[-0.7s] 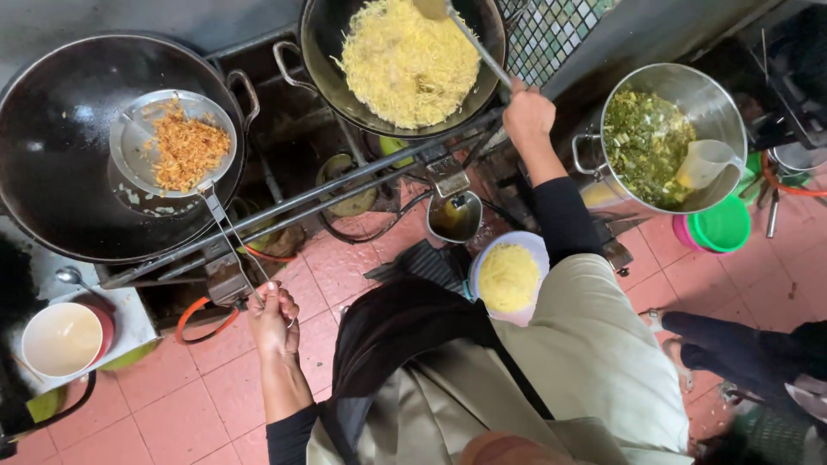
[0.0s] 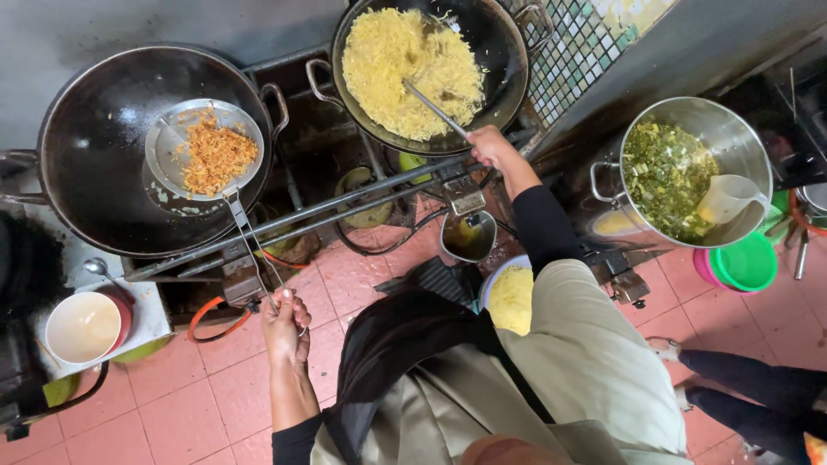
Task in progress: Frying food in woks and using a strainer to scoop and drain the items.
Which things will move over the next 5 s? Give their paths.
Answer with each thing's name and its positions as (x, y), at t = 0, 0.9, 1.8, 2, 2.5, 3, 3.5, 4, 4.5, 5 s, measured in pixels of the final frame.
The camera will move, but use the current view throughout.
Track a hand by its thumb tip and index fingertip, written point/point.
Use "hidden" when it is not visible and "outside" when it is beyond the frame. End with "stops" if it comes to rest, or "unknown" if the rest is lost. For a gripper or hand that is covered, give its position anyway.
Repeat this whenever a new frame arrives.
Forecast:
metal wok spatula: (429, 105) (533, 80) (453, 84) (509, 60) (500, 105) (431, 102) (425, 59) (524, 46) (478, 62) (477, 121)
right hand: (468, 133)/(467, 142) (584, 114)/(586, 111) (523, 130)/(525, 121) (576, 101)/(575, 92) (591, 114)/(592, 112) (529, 118)/(520, 104) (509, 100)/(499, 86) (553, 118)/(560, 108) (537, 125)/(537, 119) (507, 146)/(510, 143)

